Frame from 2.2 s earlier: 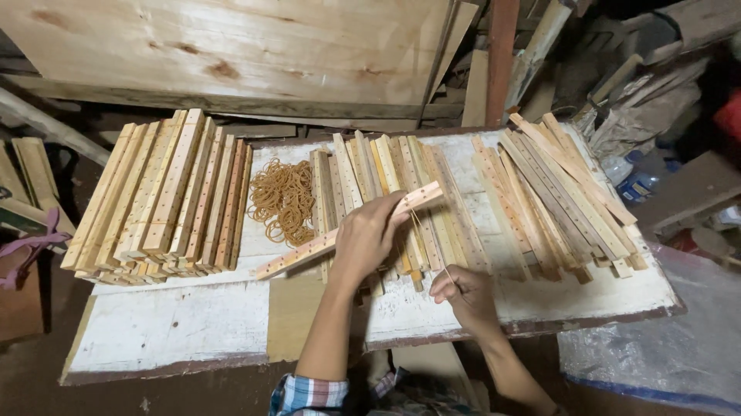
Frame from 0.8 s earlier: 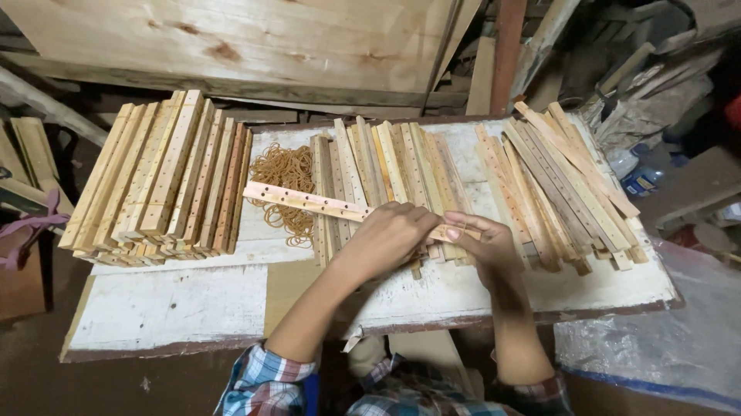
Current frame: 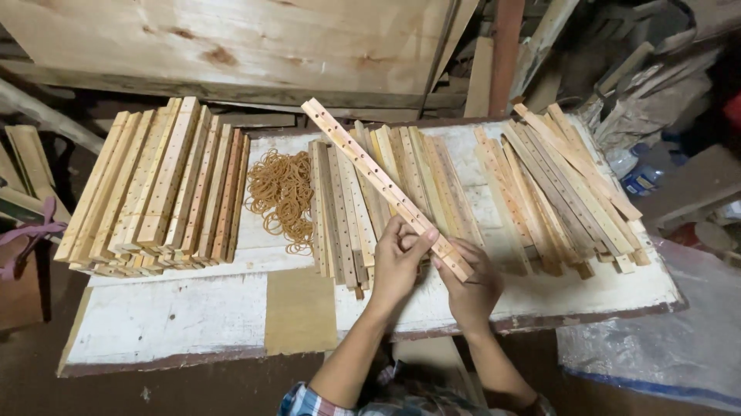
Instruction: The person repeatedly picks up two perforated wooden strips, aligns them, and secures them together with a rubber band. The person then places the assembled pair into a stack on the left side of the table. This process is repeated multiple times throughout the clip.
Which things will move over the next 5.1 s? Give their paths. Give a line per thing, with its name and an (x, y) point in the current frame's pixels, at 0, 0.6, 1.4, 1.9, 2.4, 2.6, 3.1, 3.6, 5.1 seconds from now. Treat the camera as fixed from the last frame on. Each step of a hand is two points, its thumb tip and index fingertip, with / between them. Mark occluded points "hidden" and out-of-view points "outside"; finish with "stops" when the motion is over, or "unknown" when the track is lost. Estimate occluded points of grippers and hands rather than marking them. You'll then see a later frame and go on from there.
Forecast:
pair of perforated wooden strips: (387, 190) (379, 173) (379, 176) (397, 209) (418, 208) (420, 208) (423, 214) (420, 213) (375, 256)
rubber band: (447, 253) (442, 254) (430, 253) (418, 270) (422, 287) (419, 288) (419, 295) (418, 295) (310, 281)
left hand: (436, 233)/(423, 221) (434, 240)/(419, 230) (431, 235)/(408, 231) (410, 239)/(404, 226) (427, 253)/(412, 236) (426, 255)/(412, 236) (428, 260)/(415, 240) (427, 261)/(415, 239) (413, 252)/(411, 228)
right hand: (434, 253)/(453, 239) (426, 261)/(450, 251) (418, 257)/(431, 234) (428, 263)/(415, 262) (414, 282)/(407, 289) (421, 273)/(404, 281) (419, 291)/(407, 280) (424, 298)/(407, 276) (436, 222)/(459, 202)

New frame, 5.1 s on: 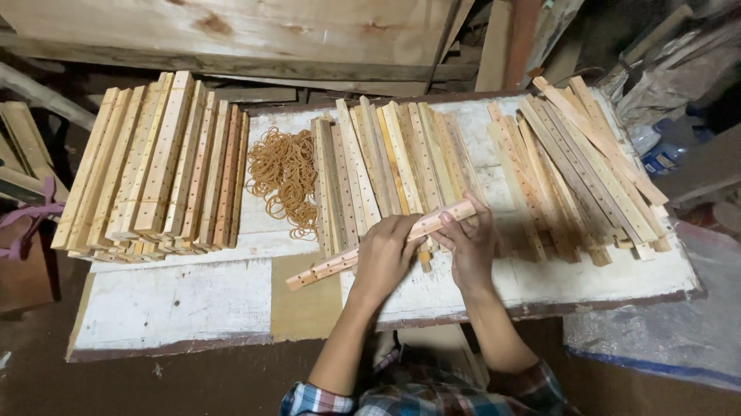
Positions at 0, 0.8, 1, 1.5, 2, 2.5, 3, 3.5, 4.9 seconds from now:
pair of perforated wooden strips: (382, 246) (383, 220) (386, 220) (382, 223) (370, 233) (383, 229) (393, 228) (374, 240) (370, 136)
rubber band: (315, 273) (319, 247) (323, 247) (318, 250) (308, 257) (310, 253) (332, 271) (288, 240) (311, 76)
rubber band: hidden hidden (286, 172) (301, 146) (473, 196) (440, 224) (459, 213) (462, 237) (428, 202)
left hand: (422, 243)/(420, 218) (411, 219)/(404, 215) (413, 216)/(405, 210) (414, 224)/(406, 211) (426, 220)/(416, 203) (437, 225)/(431, 207) (436, 206)/(427, 189) (451, 247)/(450, 227) (418, 185)/(406, 178)
right hand: (447, 212)/(471, 190) (313, 190)/(311, 191) (294, 185)/(293, 185) (304, 158)/(300, 147) (477, 195)/(484, 184) (428, 246)/(434, 218) (521, 231)/(505, 218) (480, 237)/(471, 206) (413, 211)/(428, 188)

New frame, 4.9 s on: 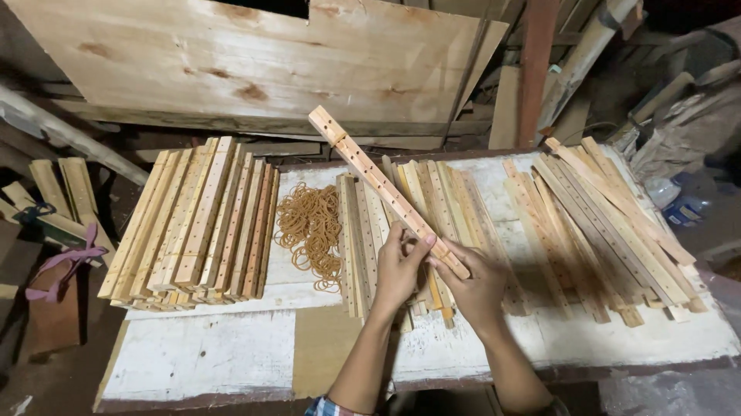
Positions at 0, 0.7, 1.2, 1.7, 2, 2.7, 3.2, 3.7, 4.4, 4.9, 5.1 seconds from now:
pair of perforated wooden strips: (389, 192) (300, 238) (155, 192) (187, 191) (182, 191) (180, 200) stops
pair of perforated wooden strips: hidden hidden hidden hidden hidden hidden (542, 218) (542, 218) (542, 218) (535, 216) (532, 229)
rubber band: (337, 140) (271, 163) (147, 135) hidden hidden hidden hidden hidden hidden hidden hidden
rubber band: (445, 254) (325, 304) hidden hidden hidden hidden hidden hidden hidden hidden hidden
left hand: (435, 237)/(423, 230) (323, 279)/(307, 256) (163, 219)/(157, 205) (186, 219)/(191, 209) (190, 231)/(197, 217) (189, 231)/(193, 216) (480, 315)/(490, 303) (513, 309)/(516, 287) (508, 281)/(500, 250) (537, 292)/(535, 261) (540, 287)/(540, 255)
right hand: (430, 262)/(444, 240) (322, 308)/(326, 272) (134, 255)/(157, 211) (144, 250)/(184, 208) (147, 256)/(182, 207) (276, 310)/(282, 256) (477, 327)/(474, 303) (544, 302)/(557, 293) (502, 289)/(499, 276) (547, 273)/(555, 267) (535, 290)/(543, 291)

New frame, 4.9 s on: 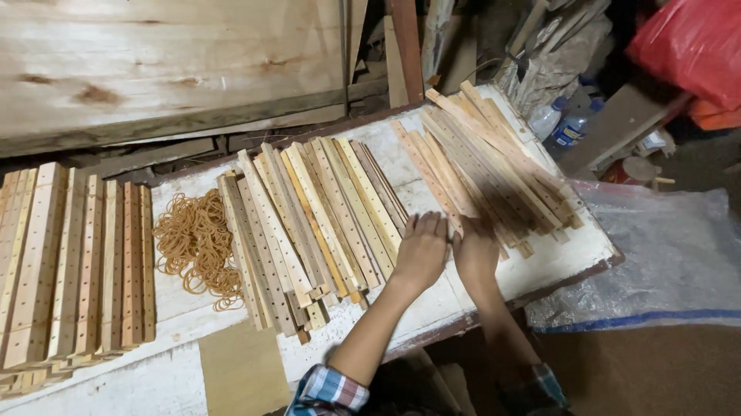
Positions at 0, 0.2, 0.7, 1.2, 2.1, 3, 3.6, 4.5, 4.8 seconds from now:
pair of perforated wooden strips: (427, 177) (427, 191) (430, 204) (432, 205) (430, 202) (417, 196) (292, 257) (294, 264) (269, 278)
tan wooden strip: hidden hidden hidden hidden (469, 190) (447, 196) (377, 198) (361, 198) (361, 198)
left hand: (448, 247)/(441, 218) (451, 242)/(446, 211) (449, 254)/(446, 227) (453, 255)/(449, 225) (441, 223)/(417, 197) (425, 188)/(401, 189) (304, 248)/(297, 239) (307, 295)/(305, 264) (302, 274)/(298, 253)
right hand: (456, 226)/(462, 218) (450, 244)/(458, 243) (473, 237)/(484, 227) (481, 230)/(479, 212) (448, 234)/(451, 216) (456, 216)/(453, 225) (391, 227)/(393, 210) (343, 214)/(368, 164) (335, 231)/(356, 200)

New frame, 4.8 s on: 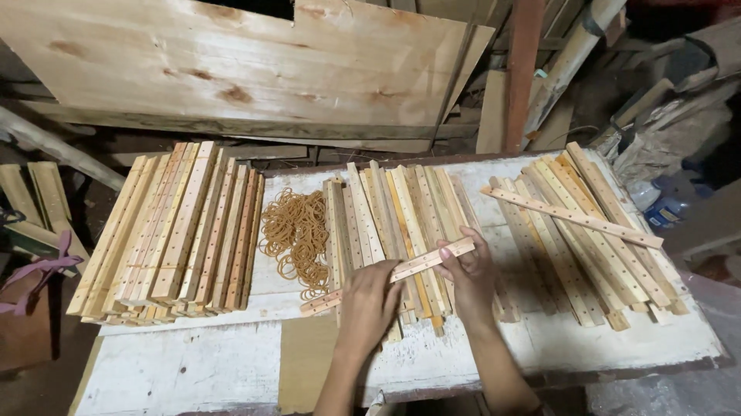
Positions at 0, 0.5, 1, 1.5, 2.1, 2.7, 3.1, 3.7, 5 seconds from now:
pair of perforated wooden strips: (389, 276) (381, 287) (377, 289) (381, 287) (393, 286) (375, 294) (373, 297) (374, 307) (379, 233)
rubber band: hidden hidden hidden hidden (302, 227) (434, 220) (451, 272) (434, 281) (450, 292)
left hand: (395, 284)/(395, 264) (419, 281)/(420, 263) (429, 279)/(420, 266) (420, 280)/(414, 275) (426, 280)/(420, 283) (429, 283)/(421, 271) (426, 287)/(421, 274) (427, 281)/(425, 262) (432, 293)/(409, 267)
right hand: (441, 251)/(460, 228) (433, 266)/(452, 240) (427, 266)/(452, 243) (374, 245)/(381, 224) (311, 236)/(312, 230) (435, 217)/(430, 205) (452, 278)/(459, 247) (439, 335)/(444, 334) (456, 297)/(459, 278)

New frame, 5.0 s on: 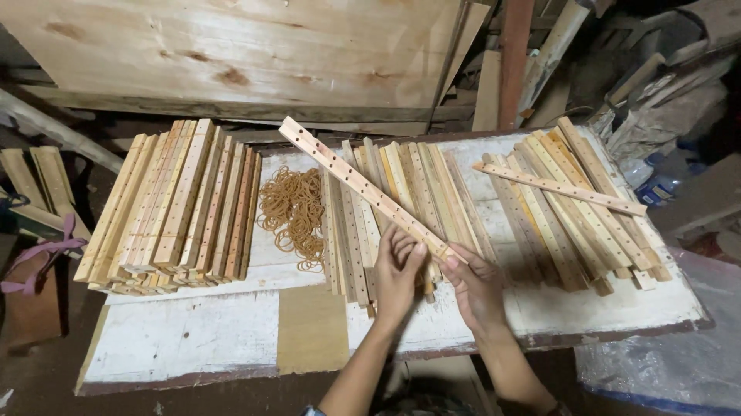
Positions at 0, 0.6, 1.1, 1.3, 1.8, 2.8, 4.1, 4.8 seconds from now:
pair of perforated wooden strips: (374, 196) (387, 197) (389, 200) (391, 200) (386, 195) (414, 249) (391, 253) (389, 251)
rubber band: (441, 251) (439, 263) (441, 268) (444, 270) (445, 271) (341, 279) (325, 277) (324, 274)
left hand: (424, 249)/(402, 228) (428, 247)/(419, 241) (430, 246)/(418, 243) (431, 246)/(420, 243) (437, 247)/(423, 252) (373, 279)/(369, 262) (410, 247)/(405, 245) (356, 280)/(353, 278)
right hand: (447, 256)/(450, 240) (428, 271)/(442, 251) (430, 273)/(443, 252) (430, 274)/(448, 255) (437, 278)/(452, 258) (461, 224)/(470, 204) (313, 217)/(312, 219) (312, 213)/(311, 214)

